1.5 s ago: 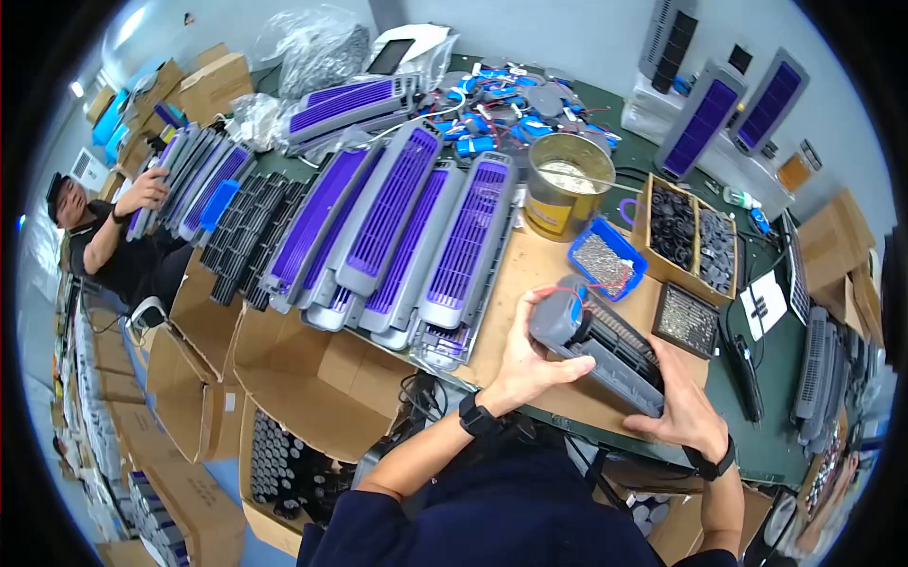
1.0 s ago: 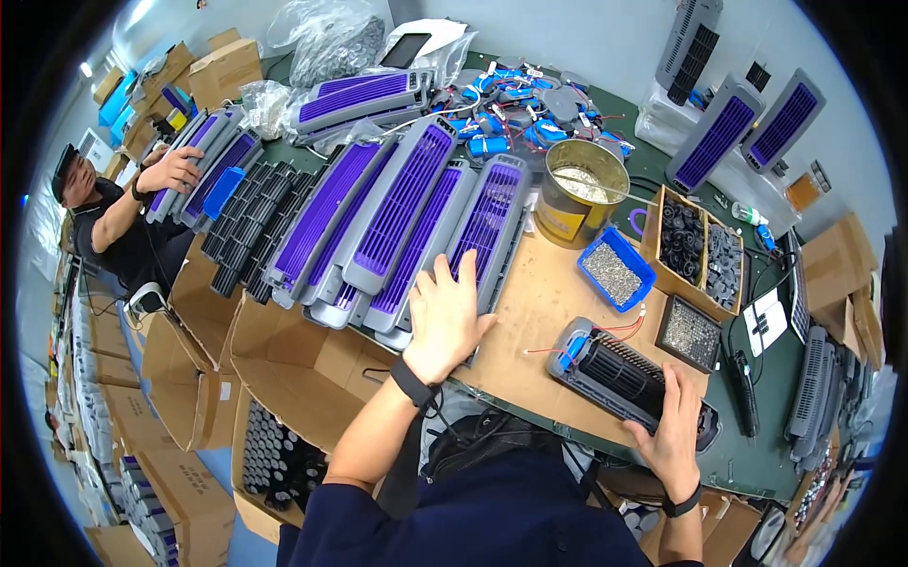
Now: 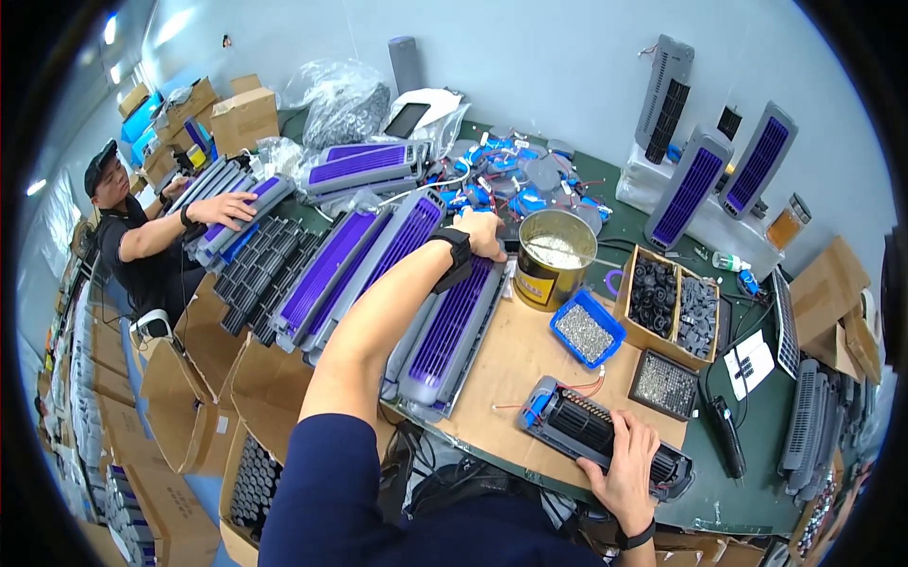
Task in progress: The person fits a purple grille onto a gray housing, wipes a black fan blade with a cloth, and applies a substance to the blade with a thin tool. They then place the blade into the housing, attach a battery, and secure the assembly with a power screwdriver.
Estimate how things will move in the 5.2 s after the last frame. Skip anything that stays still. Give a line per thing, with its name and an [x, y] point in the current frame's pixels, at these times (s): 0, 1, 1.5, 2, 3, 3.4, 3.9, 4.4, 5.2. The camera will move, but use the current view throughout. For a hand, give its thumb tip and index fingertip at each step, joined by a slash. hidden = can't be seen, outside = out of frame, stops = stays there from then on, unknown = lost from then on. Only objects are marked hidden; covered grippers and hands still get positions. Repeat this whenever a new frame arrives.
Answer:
gray fan housing with black blade: [604, 437] [628, 423] stops
gray cover with purple grille: [454, 315] [578, 403] [431, 290] [500, 314] [534, 301] [535, 299] [532, 299] [526, 298] [519, 291]
left hand: [502, 263]/[499, 228] [486, 408]/[520, 327] [453, 368]/[481, 343] [499, 378]/[545, 383] [539, 371]/[585, 364] [536, 386]/[585, 375] [537, 391]/[586, 376] [534, 405]/[583, 378] [559, 445]/[588, 403]
right hand: [586, 464]/[617, 412] [682, 429]/[686, 394] [596, 441]/[601, 416] [551, 439]/[561, 408] [569, 426]/[565, 408] [553, 436]/[554, 421] [564, 430]/[577, 418] [565, 428]/[597, 420] [561, 422]/[593, 417]

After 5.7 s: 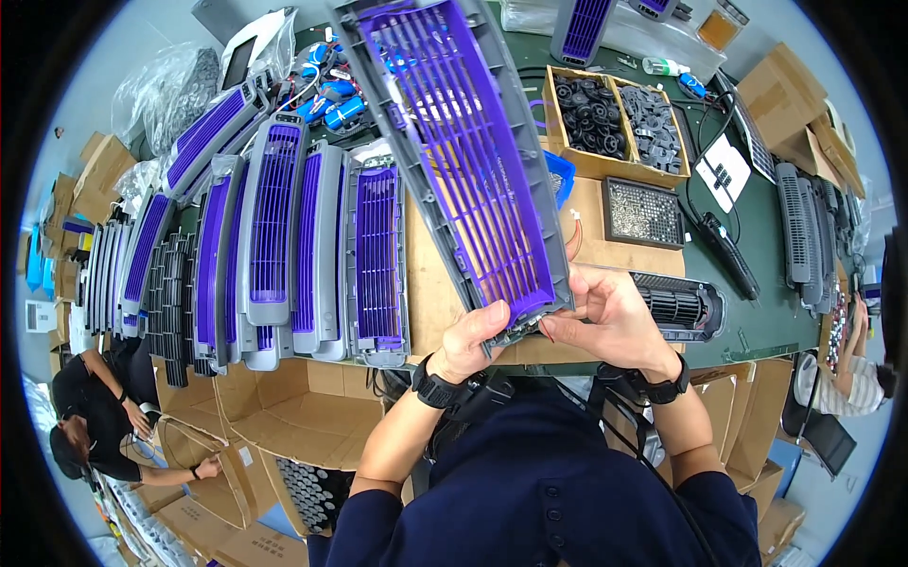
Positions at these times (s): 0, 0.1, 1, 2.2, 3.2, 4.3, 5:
gray cover with purple grille: [461, 163] [473, 163] [489, 155] [407, 181] [419, 180] [414, 183] [403, 191]
left hand: [497, 306]/[538, 233] [502, 308]/[539, 243] [530, 332]/[512, 254] [464, 288]/[479, 209] [471, 299]/[493, 213] [459, 289]/[476, 214] [446, 292]/[464, 217]
right hand: [543, 326]/[558, 309] [545, 327]/[564, 312] [546, 331]/[551, 309] [585, 250]/[580, 219] [537, 303]/[534, 295] [572, 339]/[581, 276] [566, 318]/[555, 309]

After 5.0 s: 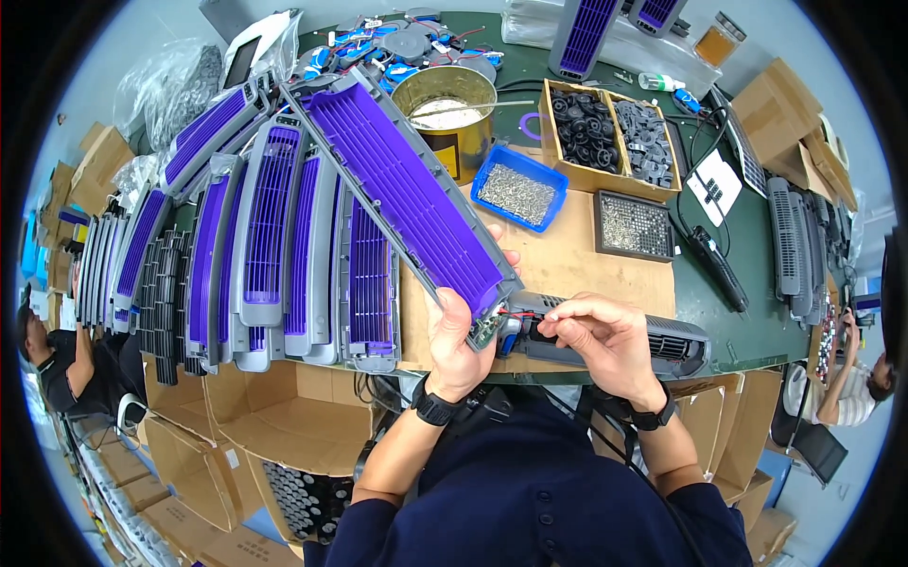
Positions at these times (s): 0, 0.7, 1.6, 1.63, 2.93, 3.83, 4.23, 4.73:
gray fan housing with black blade: [610, 336] [610, 336] [610, 336] [610, 336] [610, 336] [604, 404] [668, 298] [612, 315]
gray cover with purple grille: [400, 198] [391, 193] [391, 190] [393, 193] [430, 180] hidden hidden hidden
left hand: [439, 298]/[458, 226] [450, 308]/[468, 226] [478, 334]/[480, 233] [474, 331]/[478, 233] [468, 306]/[488, 218] [603, 470]/[677, 359] [612, 428]/[652, 341] [391, 282]/[351, 263]
right hand: [555, 327]/[545, 318] [518, 329]/[521, 321] [510, 344]/[524, 342] [510, 346]/[523, 343] [538, 319]/[545, 238] unknown

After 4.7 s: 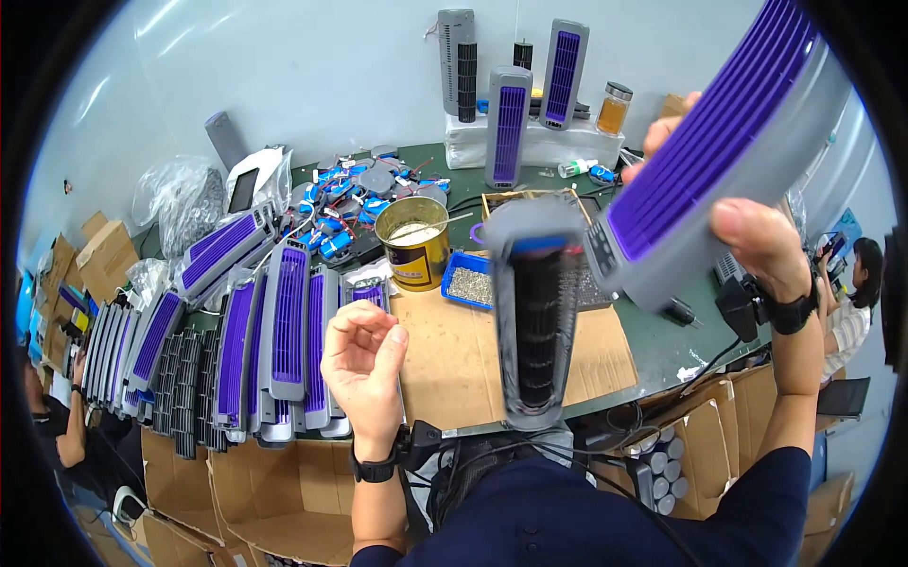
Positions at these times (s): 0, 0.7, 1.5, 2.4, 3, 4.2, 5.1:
gray fan housing with black blade: [536, 312] [530, 330] [537, 355] [528, 352] [506, 336] [484, 351] [167, 428]
gray cover with purple grille: [717, 159] [548, 134] [454, 221] [558, 263] [522, 310] [514, 375] [199, 463]
left hand: [400, 330]/[374, 317] [512, 378]/[504, 215] [500, 335]/[419, 275] [485, 395]/[467, 323] [495, 366]/[452, 299] [456, 391]/[443, 348] [196, 478]/[167, 423]
right hand: [716, 211]/[667, 96] [516, 187]/[504, 121] [436, 188]/[477, 146] [563, 298]/[505, 286] [545, 357]/[491, 294] [580, 398]/[541, 340] [290, 205]/[284, 200]

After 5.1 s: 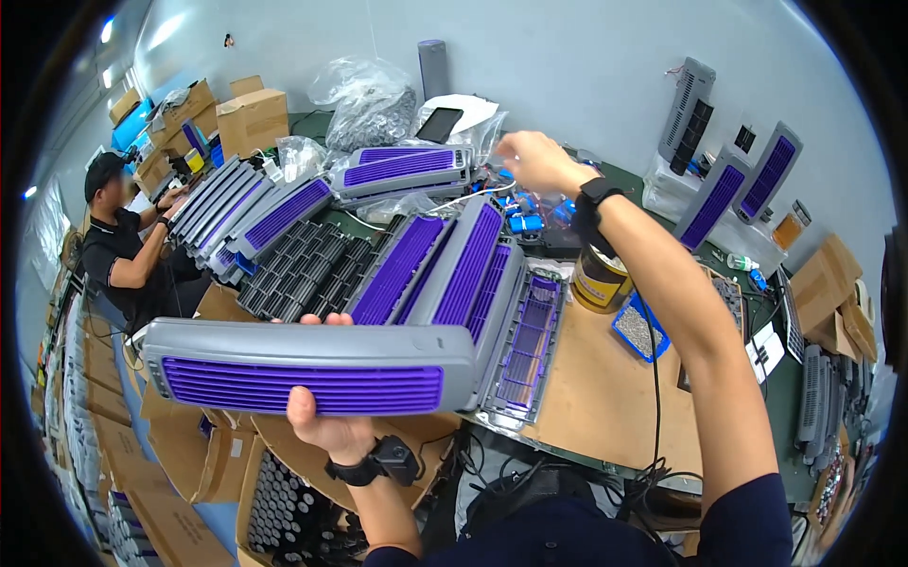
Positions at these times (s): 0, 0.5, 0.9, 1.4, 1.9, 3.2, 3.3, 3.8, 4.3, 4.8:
gray fan housing with black blade: [305, 337] [299, 302] [303, 284] [316, 300] [326, 306] [354, 359] [354, 359] [360, 358] [416, 308] [622, 354]
gray cover with purple grille: [305, 380] [308, 351] [313, 329] [325, 339] [336, 340] [373, 320] [374, 320] [381, 322] [417, 349] [600, 380]
white charging cable: [451, 203] [438, 219] [401, 203] [406, 220] [412, 235] [418, 229] [418, 228] [428, 227] [447, 235] [447, 235]
left hand: [298, 396]/[283, 319] [320, 364]/[303, 306] [319, 333]/[319, 305] [331, 341]/[332, 318] [349, 342]/[347, 317] [420, 317]/[389, 304] [422, 318]/[392, 304] [431, 318]/[400, 304] [478, 362]/[438, 325] [642, 423]/[635, 393]
right hand: [508, 167]/[500, 159] [512, 201]/[504, 198] [464, 196]/[458, 198] [463, 278]/[462, 275] [469, 296]/[472, 289] [506, 264]/[493, 288] [507, 264]/[494, 288] [512, 263]/[505, 287] [563, 314]/[550, 295] [683, 434]/[670, 420]

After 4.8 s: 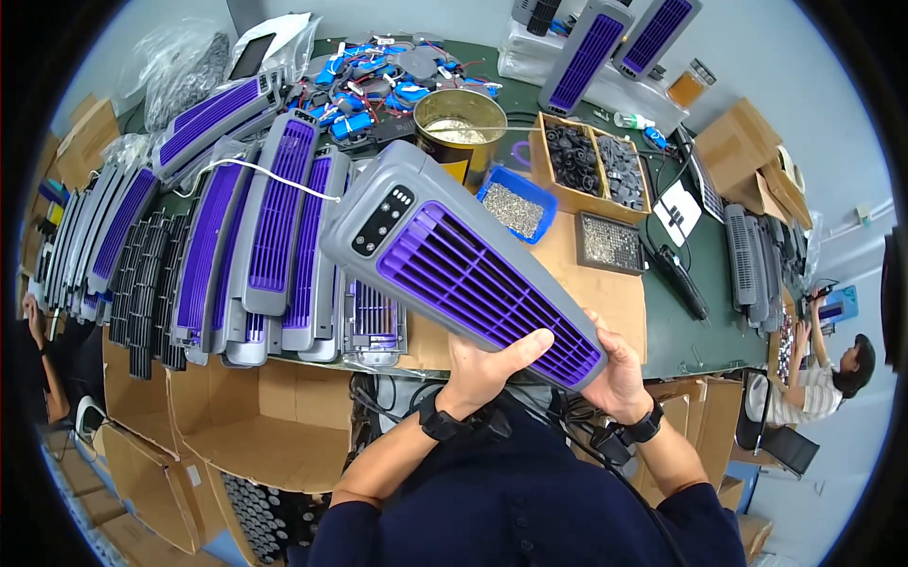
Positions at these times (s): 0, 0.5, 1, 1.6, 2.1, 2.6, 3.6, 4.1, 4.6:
gray fan housing with black blade: [492, 245] [510, 260] [505, 254] [506, 252] [506, 253] [507, 250] [537, 297] stops
gray cover with purple grille: [472, 283] [510, 295] [513, 292] [513, 287] [512, 289] [515, 288] [545, 270] [534, 267] [534, 267]
left hand: [537, 331]/[517, 295] [479, 281]/[390, 225] unknown
right hand: [600, 326]/[579, 311] [619, 290]/[612, 279] [619, 281]/[613, 273] [619, 281]/[613, 276] [620, 282]/[613, 276] [616, 293]/[591, 274] [602, 328]/[600, 270] [520, 214]/[522, 213] [528, 211]/[522, 208]

